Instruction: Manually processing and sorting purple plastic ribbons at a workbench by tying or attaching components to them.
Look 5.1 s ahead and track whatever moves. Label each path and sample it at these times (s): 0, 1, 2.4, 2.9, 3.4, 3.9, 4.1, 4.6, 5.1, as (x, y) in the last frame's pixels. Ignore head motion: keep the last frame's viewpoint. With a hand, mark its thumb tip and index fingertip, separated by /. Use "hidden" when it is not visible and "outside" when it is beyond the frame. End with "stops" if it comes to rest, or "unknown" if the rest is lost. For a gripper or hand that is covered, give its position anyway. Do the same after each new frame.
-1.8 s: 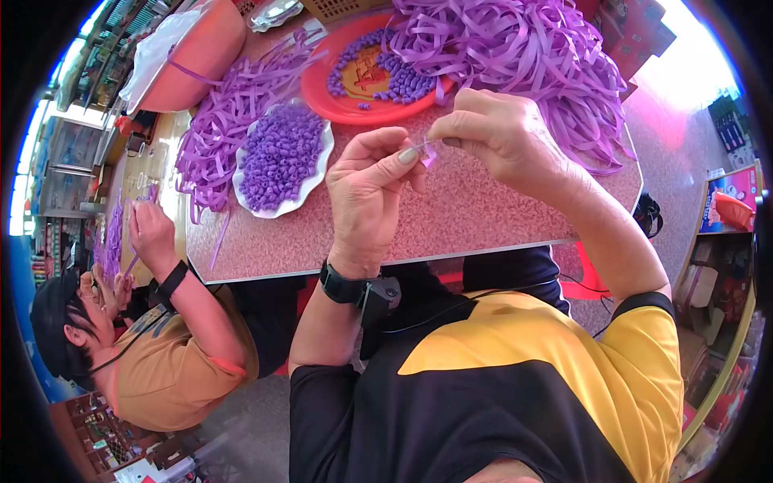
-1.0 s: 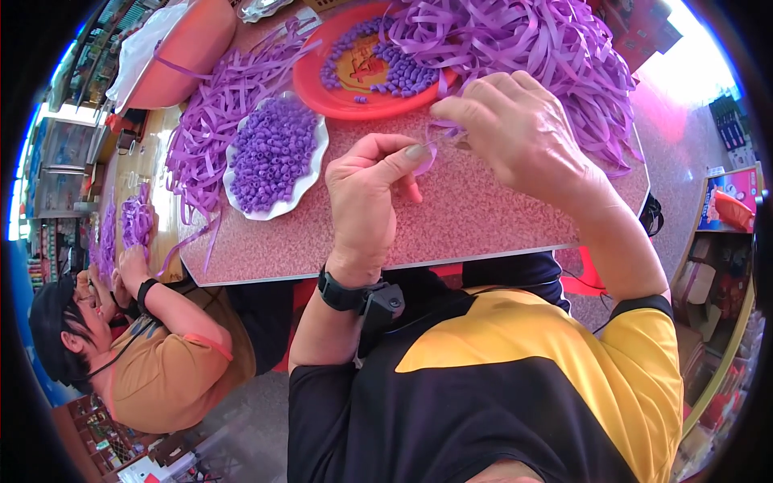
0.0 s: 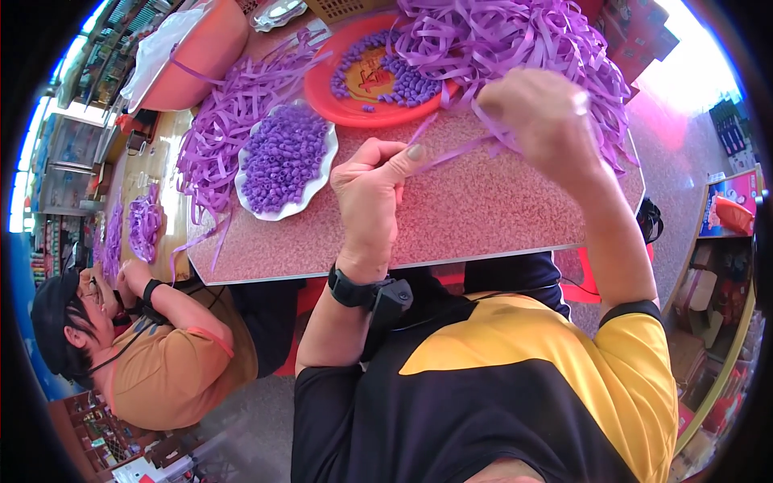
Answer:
thin metal threading needle: hidden hidden (483, 63) (482, 66) (480, 69) (490, 77) (486, 80) (468, 101) (455, 99)
purple ribbon strand: (444, 157) (321, 53) hidden hidden hidden hidden hidden hidden hidden
left hand: (423, 151)/(416, 155) (164, 59)/(168, 60) (413, 87)/(408, 67) (403, 96)/(401, 85) (402, 116)/(402, 111) (413, 96)/(401, 93) (420, 75)/(409, 80) (385, 76)/(387, 71) (417, 97)/(414, 83)
right hand: (502, 102)/(492, 100) (543, 52)/(528, 48) (510, 74)/(502, 67) (510, 78)/(501, 70) (514, 79)/(499, 71) (507, 82)/(496, 75) (510, 86)/(496, 79) (501, 105)/(492, 98) (489, 109)/(473, 96)

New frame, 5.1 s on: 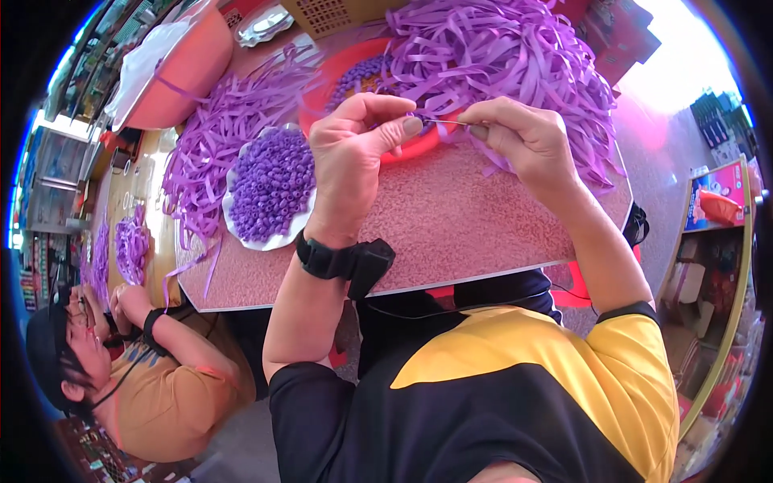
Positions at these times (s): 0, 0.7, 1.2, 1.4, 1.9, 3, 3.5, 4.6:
thin metal threading needle: (449, 122) (454, 134) (459, 139) (470, 113) (470, 111) (496, 54) (491, 67) hidden
purple ribbon strand: hidden (457, 139) (356, 117) (377, 110) (349, 101) hidden hidden hidden
small purple bead: (423, 120) (443, 134) hidden hidden hidden hidden hidden hidden
left hand: (413, 122)/(409, 107) (444, 146)/(436, 129) (459, 155)/(453, 133) (379, 138)/(377, 117) (295, 85)/(295, 89) (476, 151)/(480, 146) (441, 164)/(445, 148) (422, 228)/(427, 208)
right hand: (483, 132)/(468, 119) (487, 138)/(467, 131) (476, 144)/(463, 131) (493, 129)/(481, 117) (491, 125)/(484, 119) (515, 80)/(510, 71) (509, 88)/(497, 89) (531, 104)/(520, 105)

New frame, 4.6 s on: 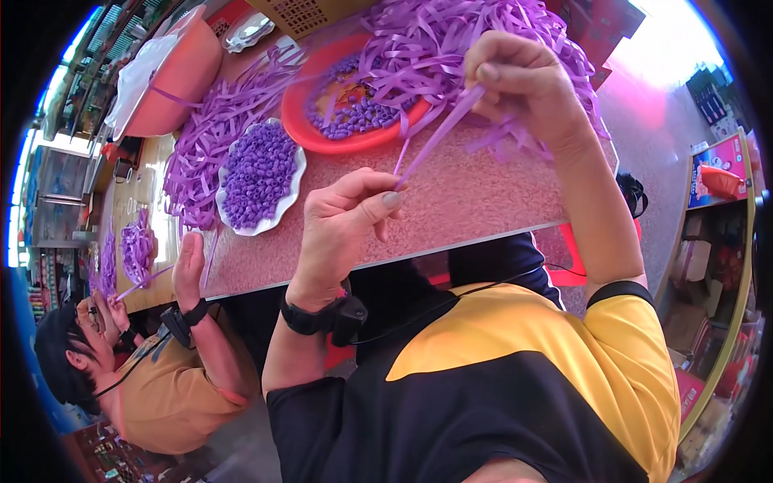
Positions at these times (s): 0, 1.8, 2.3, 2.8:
bunch of purple ribbons: (435, 139) (422, 142) (447, 200) (441, 185)
left hand: (394, 199)/(399, 180) (407, 161)/(407, 162) (387, 148)/(389, 136) (416, 180)/(417, 174)
right hand: (480, 66)/(472, 69) (533, 29)/(526, 23) (524, 39)/(509, 30) (444, 86)/(431, 86)

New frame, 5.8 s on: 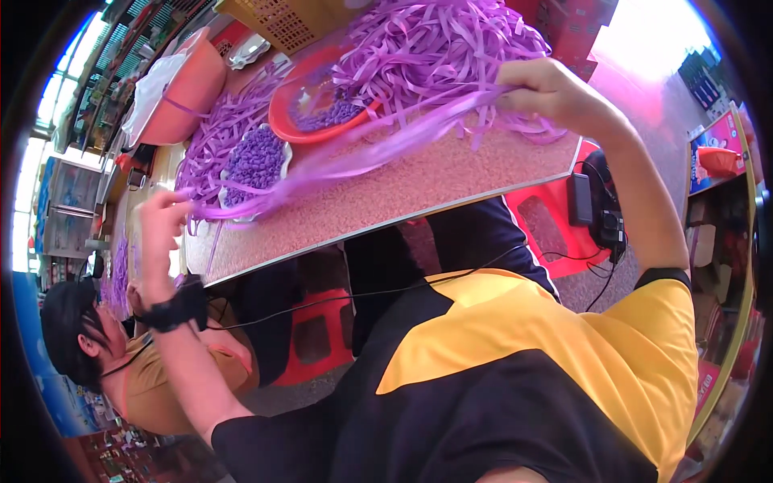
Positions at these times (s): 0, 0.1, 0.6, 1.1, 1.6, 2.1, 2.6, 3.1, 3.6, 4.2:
thin metal threading needle: hidden hidden hidden hidden (398, 87) (389, 101) (392, 117) (389, 109) (353, 134) (368, 132)
bunch of purple ribbons: (350, 159) (344, 171) (370, 174) (342, 192) (363, 186) (308, 211) stops
small purple bead: hidden hidden hidden hidden hidden hidden hidden hidden (331, 135) (348, 136)
left hand: (164, 207)/(161, 195) (268, 173)/(243, 125) (367, 176)/(357, 157) (339, 200)/(318, 170) (352, 181)/(345, 164) (361, 203)/(357, 187) (265, 184)/(260, 180) (261, 169)/(259, 166) (316, 142)/(328, 124) (335, 142)/(345, 125)
right hand: (512, 101)/(513, 101) (469, 96)/(464, 83) (480, 121)/(476, 113) (412, 71)/(391, 61) (409, 55)/(398, 86) (412, 98)/(405, 106) (422, 118)/(408, 116) (424, 108)/(406, 105) (399, 133)/(365, 127) (409, 134)/(379, 125)

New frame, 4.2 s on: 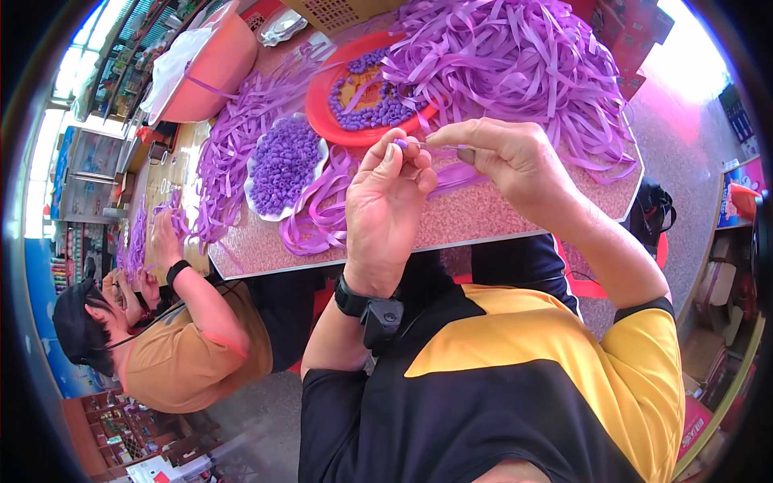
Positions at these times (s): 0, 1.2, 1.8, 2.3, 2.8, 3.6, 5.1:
thin metal threading needle: (425, 144) (451, 57) (464, 58) (463, 71) (419, 149) (435, 138) (459, 136)
purple ribbon strand: hidden hidden hidden (432, 204) (433, 192) (434, 162) (420, 162)
small purple bead: (401, 145) hidden hidden hidden hidden hidden (451, 140)
left hand: (385, 151)/(398, 131) (446, 176)/(443, 158) (508, 170)/(510, 162) (429, 187)/(440, 188) (409, 168)/(422, 166) (424, 157)/(433, 156) (404, 171)/(406, 173)
right hand: (471, 153)/(438, 138) (492, 70)/(474, 67) (485, 77)/(474, 77) (494, 85)/(480, 82) (455, 150)/(441, 141) (468, 134)/(455, 126) (482, 130)/(474, 122)

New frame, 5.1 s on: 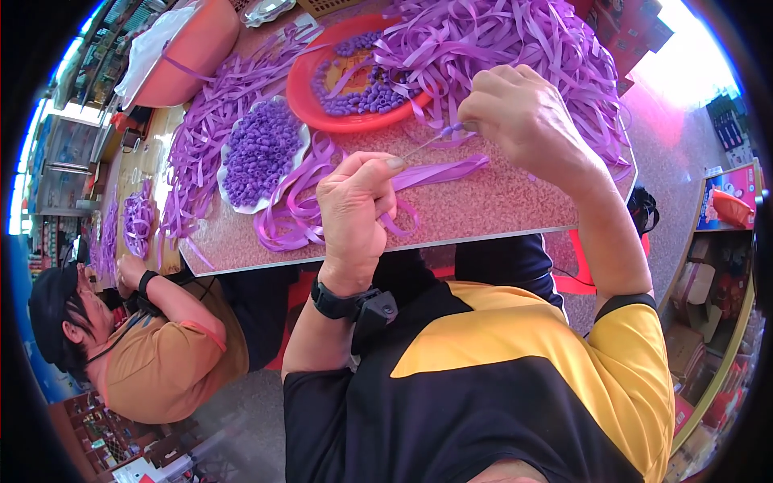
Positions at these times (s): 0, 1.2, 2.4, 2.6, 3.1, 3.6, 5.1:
thin metal threading needle: (454, 128) (462, 112) hidden hidden hidden (404, 90) (412, 78)
purple ribbon strand: (411, 153) (398, 167) (364, 139) (365, 143) (344, 224) hidden hidden
left hand: (393, 162)/(395, 164) (393, 151)/(380, 153) (327, 163)/(322, 159) (332, 164)/(328, 160) (292, 168)/(286, 165) (352, 104)/(347, 98) (350, 69)/(364, 62)
right hand: (479, 123)/(472, 114) (500, 110)/(486, 102) (427, 70)/(415, 70) (435, 152)/(427, 135) (489, 128)/(478, 116) (439, 90)/(424, 83) (450, 79)/(436, 69)

